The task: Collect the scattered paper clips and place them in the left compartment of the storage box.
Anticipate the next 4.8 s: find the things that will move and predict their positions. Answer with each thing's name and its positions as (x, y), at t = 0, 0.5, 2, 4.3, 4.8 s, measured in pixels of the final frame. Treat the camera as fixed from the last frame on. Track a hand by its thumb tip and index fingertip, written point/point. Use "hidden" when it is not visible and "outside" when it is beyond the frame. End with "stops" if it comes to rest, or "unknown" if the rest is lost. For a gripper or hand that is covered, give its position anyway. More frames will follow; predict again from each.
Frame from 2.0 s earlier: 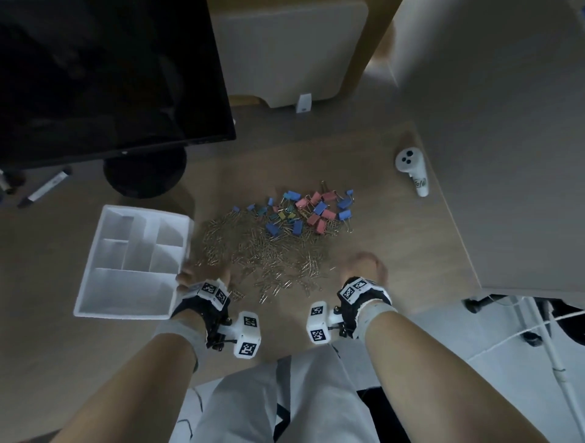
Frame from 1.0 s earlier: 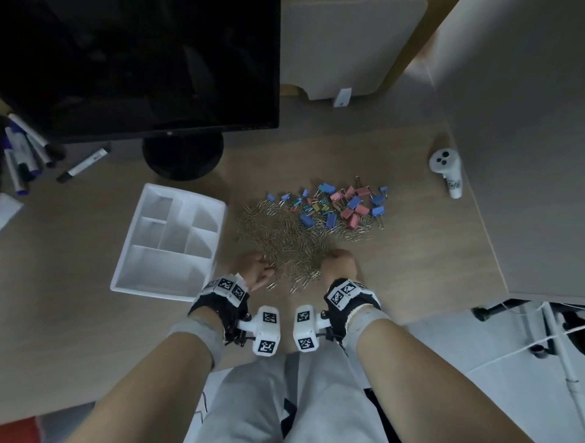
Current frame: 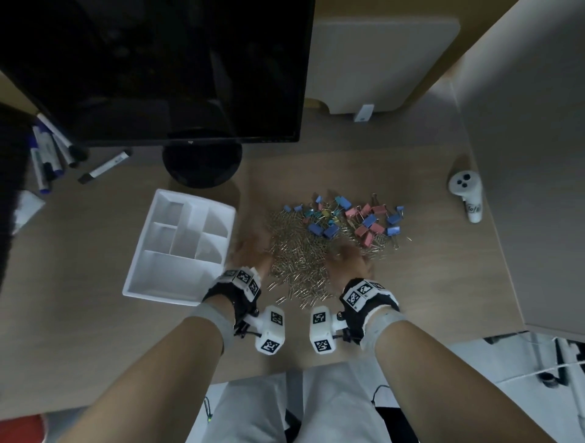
white compartment storage box: (181, 247) (181, 247) (224, 245) (216, 246) (216, 247)
left hand: (267, 251)/(262, 242) (259, 250)/(266, 244) (180, 281)/(174, 255) (186, 294)/(162, 287) (188, 290)/(169, 291)
right hand: (331, 260)/(340, 247) (315, 258)/(325, 243) (302, 256)/(301, 251) (278, 273)/(272, 278) (303, 318)/(315, 310)

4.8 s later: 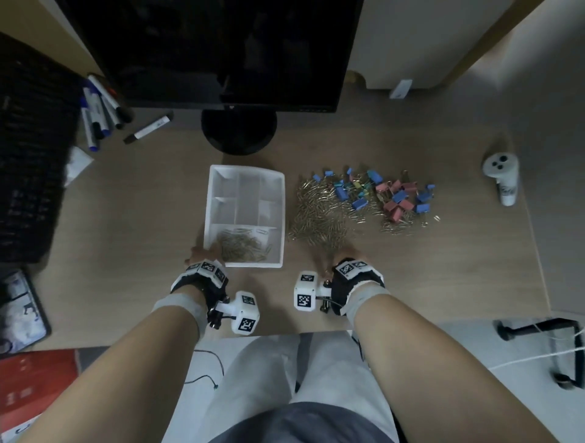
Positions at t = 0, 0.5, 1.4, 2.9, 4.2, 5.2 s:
white compartment storage box: (245, 216) (246, 216) (239, 212) (236, 207) (235, 207) (240, 201)
pile of silver paper clips: (320, 216) (320, 216) (320, 216) (297, 197) (288, 203) (322, 224)
left hand: (220, 251)/(201, 251) (216, 249)/(199, 254) (216, 242)/(202, 238) (210, 243)/(188, 242) (206, 242)/(192, 244) (220, 196)/(185, 201)
right hand: (331, 280)/(341, 276) (331, 236)/(362, 242) (318, 231)/(318, 226) (300, 213)/(304, 188) (283, 206)/(277, 206) (311, 177)/(318, 190)

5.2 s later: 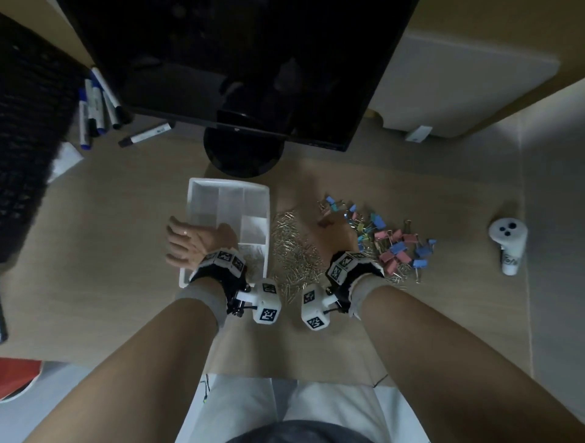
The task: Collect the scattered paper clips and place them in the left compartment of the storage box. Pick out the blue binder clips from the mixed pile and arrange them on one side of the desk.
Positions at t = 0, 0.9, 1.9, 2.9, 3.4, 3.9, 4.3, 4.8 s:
large blue binder clip: (340, 230) (340, 230) (340, 230) (341, 226) (324, 200) (323, 189) stops
small blue binder clip: (330, 200) (339, 200) (344, 178) stops
left hand: (210, 222)/(172, 222) (302, 222)/(308, 212) (325, 227)/(327, 218) (345, 240)/(337, 230) (320, 194)/(321, 197) (343, 235)/(339, 221) (345, 241)/(343, 225) (354, 242)/(352, 229)
right hand: (309, 217)/(315, 230) (339, 206)/(338, 209) (345, 216)/(350, 209) (360, 237)/(360, 232) (362, 185)/(361, 197) (353, 228)/(354, 226) (360, 220)/(368, 221) (372, 226)/(373, 221)

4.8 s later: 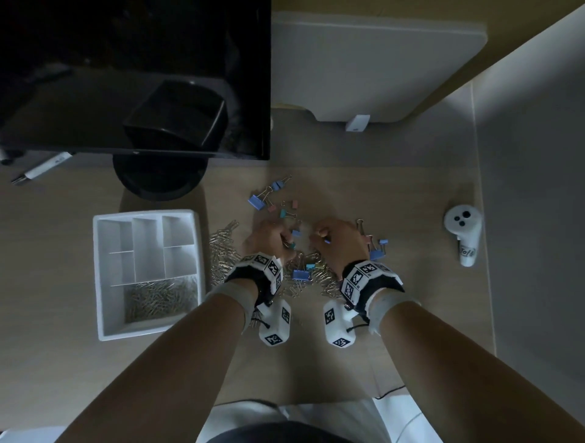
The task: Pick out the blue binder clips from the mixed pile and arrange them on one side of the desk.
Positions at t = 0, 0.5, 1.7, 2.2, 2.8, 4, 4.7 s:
large blue binder clip: (301, 275) (301, 275) (301, 275) (299, 267) (300, 211) (299, 217) (299, 217)
large blue binder clip: hidden hidden hidden hidden hidden (327, 256) (324, 212)
left hand: (297, 256)/(292, 243) (288, 230)/(285, 238) (282, 257)/(277, 243) (286, 255)/(280, 248) (289, 215)/(284, 211) (308, 234)/(322, 227) (286, 237)/(296, 242)
right hand: (313, 237)/(315, 230) (314, 216)/(310, 232) (295, 265)/(296, 250) (299, 272)/(293, 261) (321, 230)/(314, 221) (334, 256)/(331, 251) (320, 219)/(325, 212)

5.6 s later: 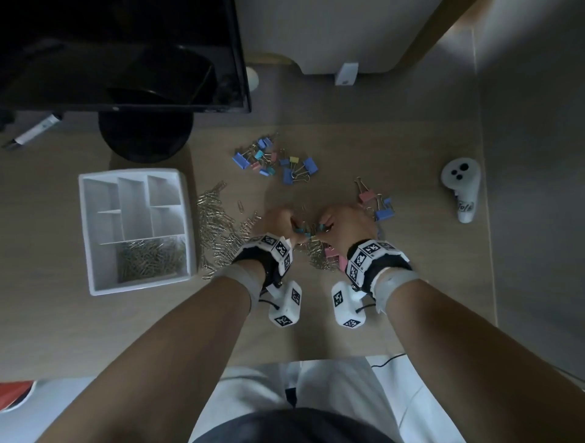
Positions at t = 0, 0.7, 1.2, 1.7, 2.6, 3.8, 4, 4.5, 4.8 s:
small teal binder clip: hidden (306, 233) (303, 232) hidden hidden hidden hidden (306, 190) (306, 190)
left hand: (308, 239)/(302, 230) (293, 216)/(289, 214) (298, 232)/(296, 227) (306, 241)/(308, 226) (322, 216)/(312, 207) (290, 155)/(290, 157) (309, 182)/(310, 180) (344, 254)/(338, 229) (339, 253)/(343, 236)
right hand: (317, 234)/(320, 228) (310, 236)/(315, 234) (316, 237)/(324, 235) (331, 228)/(338, 235) (329, 209)/(334, 208) (333, 152)/(328, 149) (364, 172)/(359, 169) (364, 225)/(373, 200) (369, 226)/(380, 207)

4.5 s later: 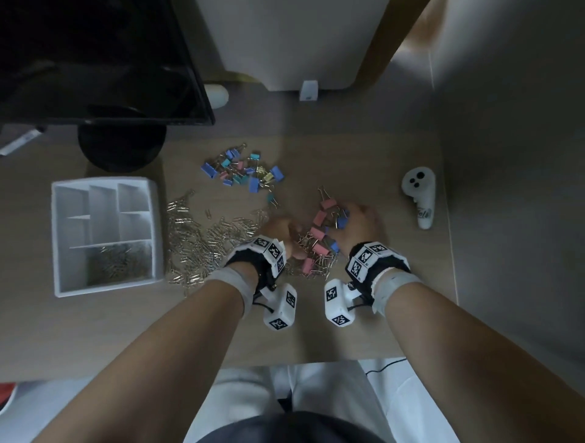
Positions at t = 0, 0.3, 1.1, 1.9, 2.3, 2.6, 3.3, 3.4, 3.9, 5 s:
large pink binder clip: hidden hidden hidden hidden hidden (270, 168) (269, 156) stops
large pink binder clip: (328, 204) (328, 204) (328, 204) (328, 204) (328, 204) (328, 204) (328, 204) (328, 204) (337, 184) (296, 170)
left hand: (304, 259)/(299, 235) (300, 257)/(304, 241) (270, 229)/(270, 225) (266, 199)/(265, 198) (281, 170)/(280, 164) (278, 168)/(281, 163) (320, 226)/(316, 209) (317, 222)/(318, 213) (323, 214)/(311, 216) (290, 177)/(289, 171)
right hand: (326, 231)/(335, 207) (332, 232)/(344, 214) (298, 240)/(299, 238) (303, 191)/(299, 201) (305, 169)/(303, 181) (326, 201)/(333, 187) (340, 222)/(346, 206) (340, 221)/(343, 211) (337, 185)/(335, 198) (337, 182)/(344, 190)

